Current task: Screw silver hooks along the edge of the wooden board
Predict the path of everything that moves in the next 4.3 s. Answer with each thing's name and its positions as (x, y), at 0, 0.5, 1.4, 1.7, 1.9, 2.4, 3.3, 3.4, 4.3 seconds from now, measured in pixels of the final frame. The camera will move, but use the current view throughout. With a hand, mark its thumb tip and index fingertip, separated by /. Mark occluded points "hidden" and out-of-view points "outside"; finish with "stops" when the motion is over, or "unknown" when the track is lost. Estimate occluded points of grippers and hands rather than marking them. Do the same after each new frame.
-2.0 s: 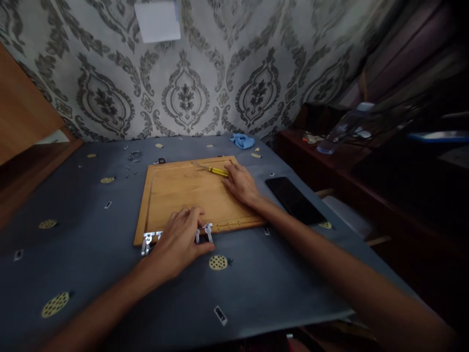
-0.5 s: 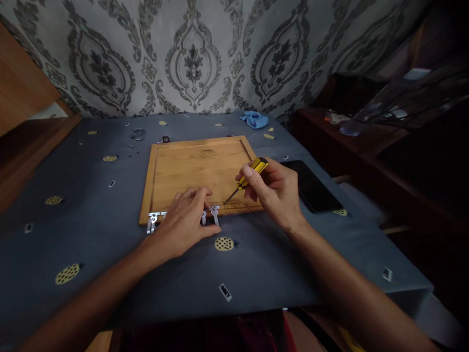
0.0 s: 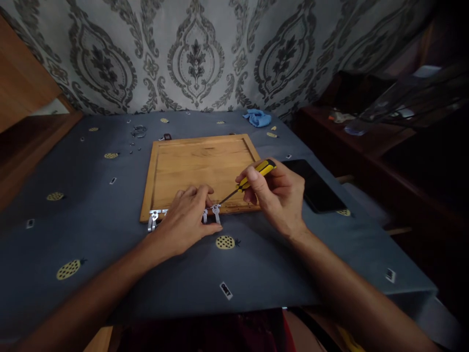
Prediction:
left hand: (217, 225)/(215, 197) (219, 228)/(215, 198) (206, 227)/(209, 194) (208, 227)/(209, 194) (207, 228)/(209, 194) (209, 230)/(207, 191) (209, 229)/(208, 191) stops
right hand: (244, 169)/(244, 180) (234, 174)/(238, 185) (237, 175)/(240, 186) stops

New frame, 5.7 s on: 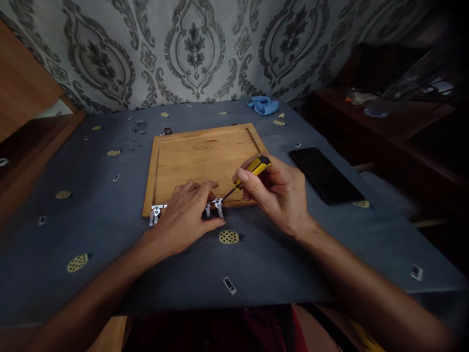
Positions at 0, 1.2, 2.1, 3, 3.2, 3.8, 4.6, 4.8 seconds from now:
yellow and black screwdriver: (244, 179) (245, 178) (245, 179) (245, 179) (250, 176) (247, 177) (216, 168) (209, 167)
right hand: (233, 171)/(243, 183) (232, 172)/(243, 182) (233, 173)/(242, 182) (234, 172)/(242, 183) (242, 167)/(248, 178) (240, 168)/(244, 179) (200, 168)/(210, 165) (189, 165)/(210, 165)

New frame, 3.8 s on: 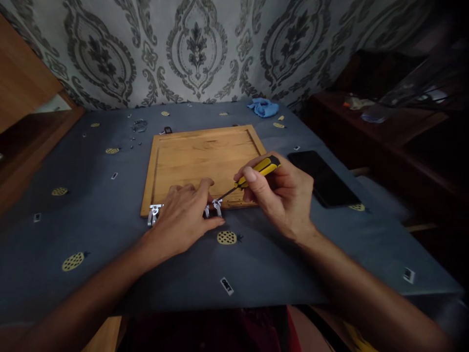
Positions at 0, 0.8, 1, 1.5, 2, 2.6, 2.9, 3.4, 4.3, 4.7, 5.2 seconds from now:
yellow and black screwdriver: (248, 178) (216, 169) (210, 167) (219, 166) (219, 169) (224, 170) (235, 163) (227, 170) (226, 172) (235, 167) (229, 173)
right hand: (241, 169)/(244, 181) (200, 168)/(210, 165) (190, 165)/(211, 165) (209, 164)/(213, 160) (212, 166)/(209, 162) (212, 178)/(231, 174) (219, 161)/(243, 165) (212, 170)/(231, 171) (218, 175)/(218, 162) (219, 170)/(239, 167) (214, 174)/(235, 172)

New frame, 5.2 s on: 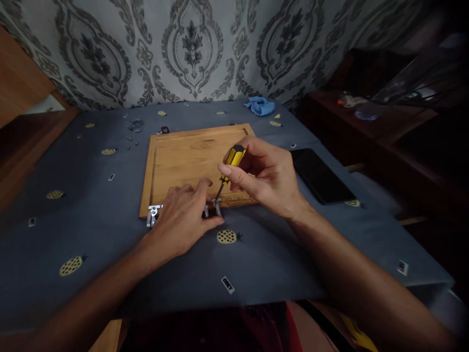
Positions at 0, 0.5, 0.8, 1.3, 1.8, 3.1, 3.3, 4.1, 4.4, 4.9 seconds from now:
right hand: (214, 174)/(234, 171) (218, 175)/(222, 175) (215, 179)/(233, 172) (220, 167)/(241, 167) (215, 172)/(231, 169) (214, 172)/(241, 172) (215, 178)/(229, 169) (220, 168)/(248, 167) (216, 172)/(243, 171) (220, 176)/(224, 173)

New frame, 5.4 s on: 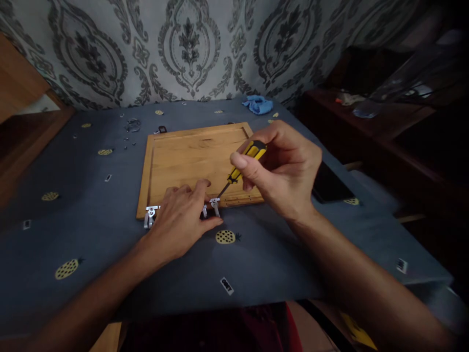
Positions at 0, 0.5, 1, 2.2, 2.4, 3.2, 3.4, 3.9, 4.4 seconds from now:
yellow and black screwdriver: (240, 168) (232, 173) (230, 175) (230, 173) (229, 173) (228, 177) (230, 177) (244, 172) (240, 173)
right hand: (219, 164)/(252, 164) (212, 172)/(244, 170) (217, 176)/(228, 177) (217, 176)/(232, 171) (215, 176)/(230, 172) (219, 174)/(219, 169) (215, 184)/(230, 174) (237, 157)/(244, 154) (232, 163)/(240, 156)

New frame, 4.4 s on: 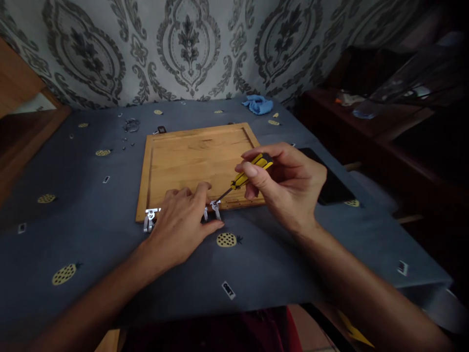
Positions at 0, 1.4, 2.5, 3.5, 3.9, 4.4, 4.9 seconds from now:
yellow and black screwdriver: (243, 177) (237, 178) (234, 184) (240, 181) (239, 182) stops
right hand: (235, 166)/(243, 160) (228, 175)/(240, 165) (223, 195)/(234, 179) (230, 178)/(248, 176) (227, 182)/(248, 178) (232, 181)/(227, 164) (228, 185)/(230, 172)

